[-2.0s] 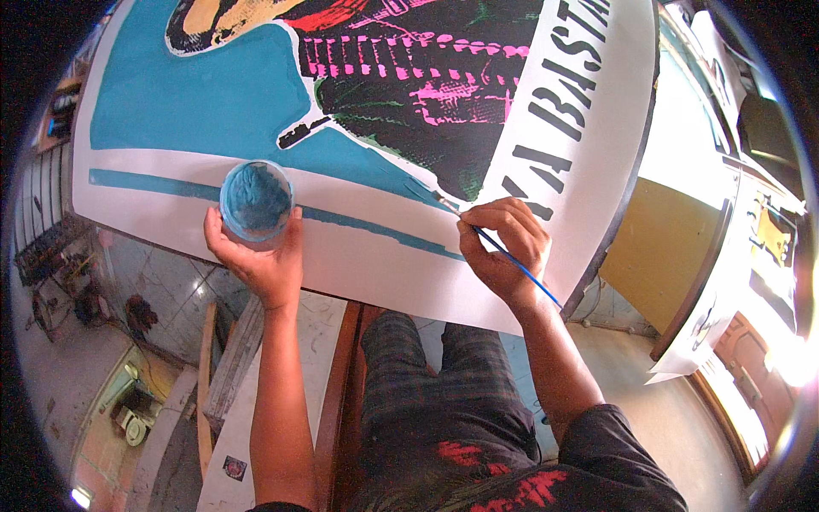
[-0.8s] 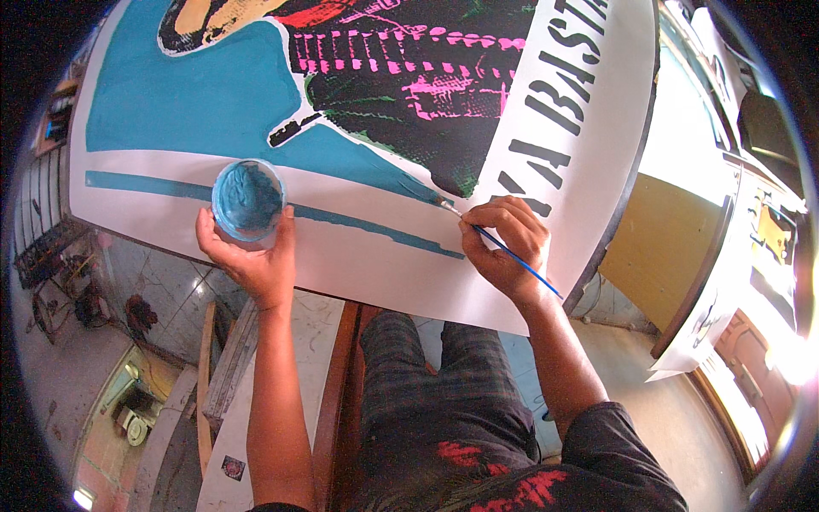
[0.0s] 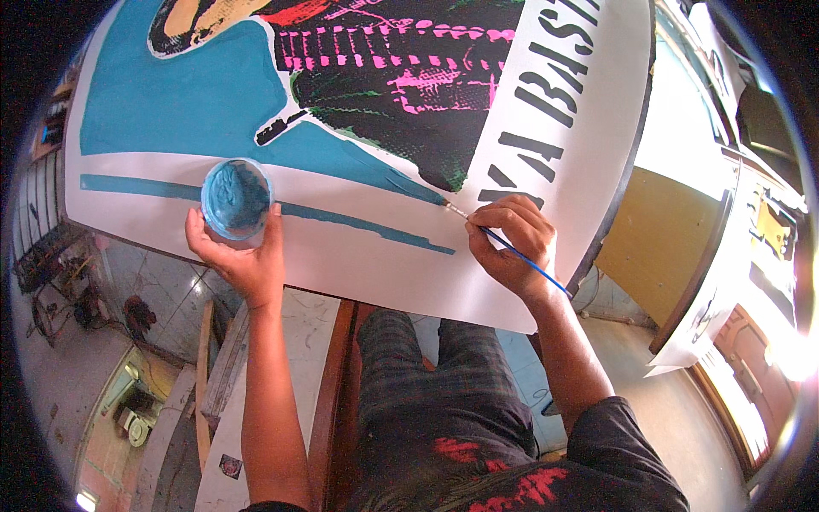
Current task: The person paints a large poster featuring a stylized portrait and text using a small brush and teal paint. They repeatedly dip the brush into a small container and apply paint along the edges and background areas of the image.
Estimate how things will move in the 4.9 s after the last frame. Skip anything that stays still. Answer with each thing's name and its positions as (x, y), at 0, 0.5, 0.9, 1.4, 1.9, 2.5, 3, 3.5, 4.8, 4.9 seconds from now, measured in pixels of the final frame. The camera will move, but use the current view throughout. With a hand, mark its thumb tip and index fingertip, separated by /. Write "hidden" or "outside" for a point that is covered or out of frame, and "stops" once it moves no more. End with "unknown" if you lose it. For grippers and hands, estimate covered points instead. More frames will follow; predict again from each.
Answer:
blue-handled paintbrush: (504, 244) (511, 246) (590, 253) (604, 292) (581, 344) (516, 287) (504, 321) (451, 301) (440, 254) (440, 252)
left hand: (277, 209)/(193, 209) (278, 207)/(192, 210) (278, 208)/(195, 210) (278, 188)/(200, 191) (286, 212)/(207, 188) (250, 245)/(202, 187) (176, 190)/(167, 147) (175, 193)/(182, 165) unknown
right hand: (471, 226)/(476, 222) (477, 228)/(482, 224) (571, 233)/(573, 227) (583, 267)/(586, 266) (569, 315)/(565, 318) (496, 256)/(492, 257) (494, 285)/(490, 285) (434, 254)/(434, 254) (410, 210)/(416, 212) (409, 209)/(415, 211)

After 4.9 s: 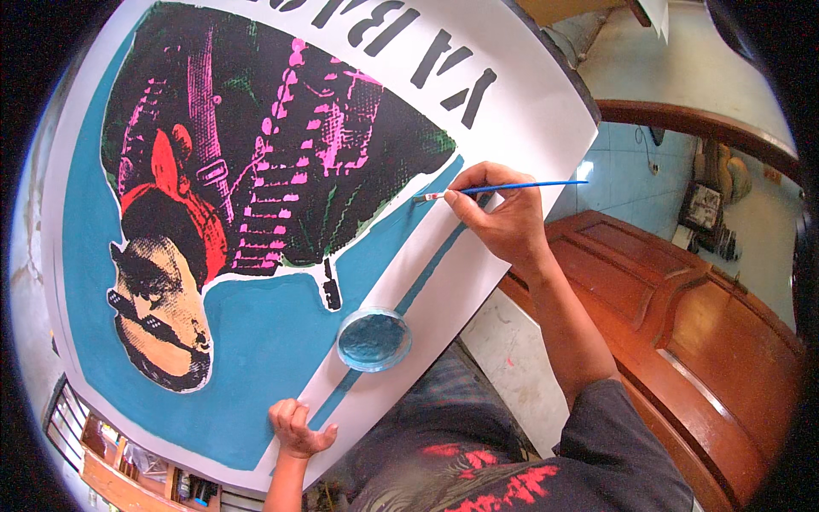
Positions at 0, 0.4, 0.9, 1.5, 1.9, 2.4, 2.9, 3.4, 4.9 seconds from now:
blue-handled paintbrush: (499, 188) (504, 181) (513, 180) (485, 197) (474, 200) (490, 184) (499, 177) (504, 176) (521, 173)
right hand: (448, 198)/(452, 194) (454, 189)/(457, 187) (460, 188)/(462, 184) (429, 214)/(433, 209) (419, 220)/(422, 214) (436, 198)/(441, 192) (447, 187)/(448, 183) (451, 184)/(453, 180) (470, 177)/(476, 174)

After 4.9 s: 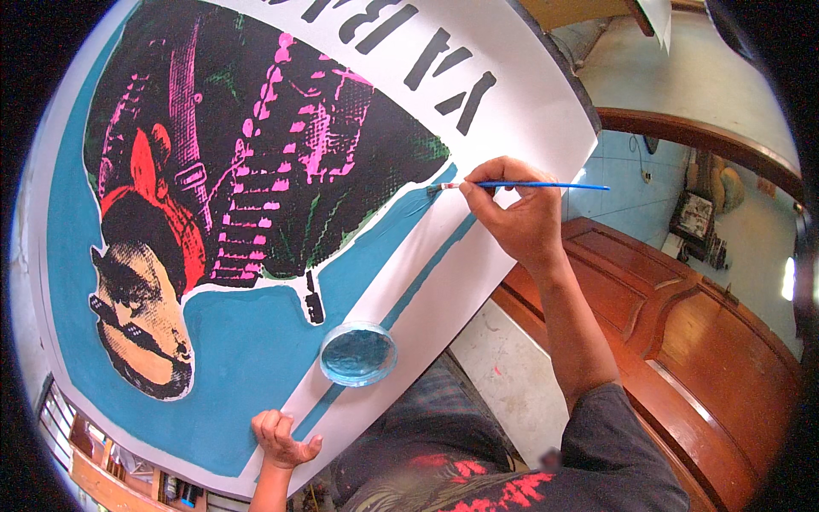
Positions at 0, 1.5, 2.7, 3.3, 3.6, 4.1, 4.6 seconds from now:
blue-handled paintbrush: (518, 184) (539, 163) (497, 239) (493, 237) (495, 237) (497, 242) (477, 277)
right hand: (464, 186)/(470, 184) (486, 164)/(490, 160) (465, 194)/(477, 196) (454, 201)/(468, 194) (459, 193)/(471, 196) (460, 200)/(470, 201) (436, 236)/(442, 239)

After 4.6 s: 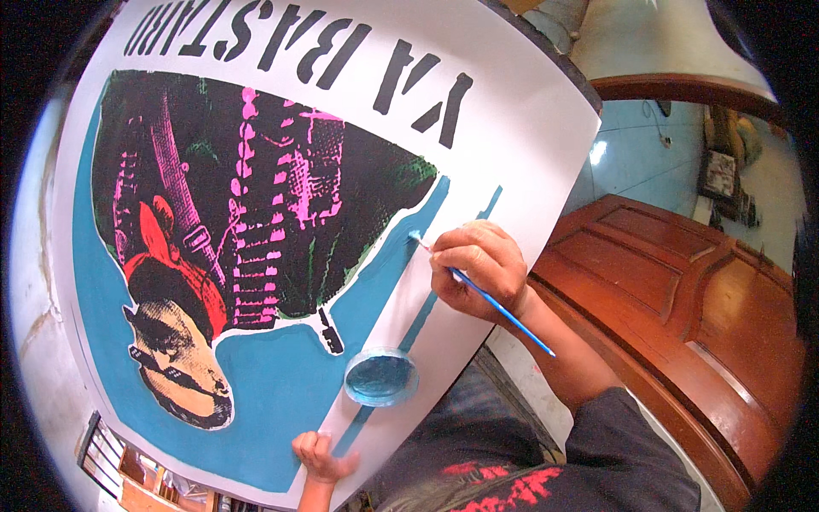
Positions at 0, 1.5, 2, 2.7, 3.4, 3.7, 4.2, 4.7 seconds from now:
blue-handled paintbrush: (484, 293) (455, 313) (446, 313) (441, 332) (431, 338) (443, 324) (435, 327) (427, 336)
right hand: (439, 256)/(442, 261) (412, 274)/(414, 279) (396, 289)/(400, 290) (396, 295)/(393, 297) (391, 310)/(389, 309) (398, 287)/(396, 292) (393, 291)/(391, 294) (385, 301)/(384, 305)

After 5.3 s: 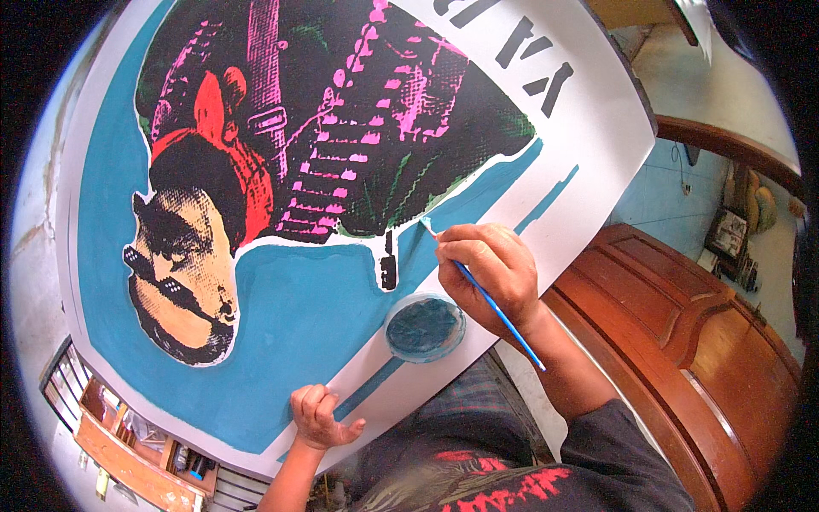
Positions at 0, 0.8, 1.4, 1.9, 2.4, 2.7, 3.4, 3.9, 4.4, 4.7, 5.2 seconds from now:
blue-handled paintbrush: (484, 293) (466, 304) (463, 312) (540, 284) (516, 329) (514, 328) (538, 276) (502, 237) stops
right hand: (443, 254)/(446, 252) (424, 271)/(425, 266) (423, 291)/(426, 280) (502, 276)/(504, 274) (467, 315)/(474, 317) (467, 309)/(472, 313) (486, 269)/(490, 265) (437, 238)/(448, 233) (431, 242)/(445, 240) (433, 235)/(444, 234) (434, 234)/(445, 233)

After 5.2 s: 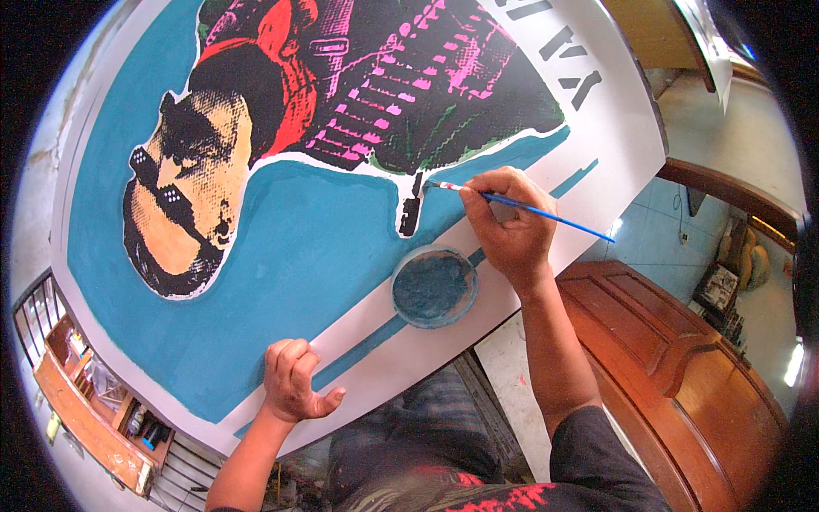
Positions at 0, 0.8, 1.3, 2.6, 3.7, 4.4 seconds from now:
blue-handled paintbrush: (520, 205) (518, 212) (529, 212) (556, 209) (576, 188) (577, 189)
right hand: (460, 192)/(472, 192) (457, 193)/(471, 197) (470, 186)/(482, 191) (510, 172)/(517, 179) (520, 161)/(529, 167) (523, 160)/(533, 166)

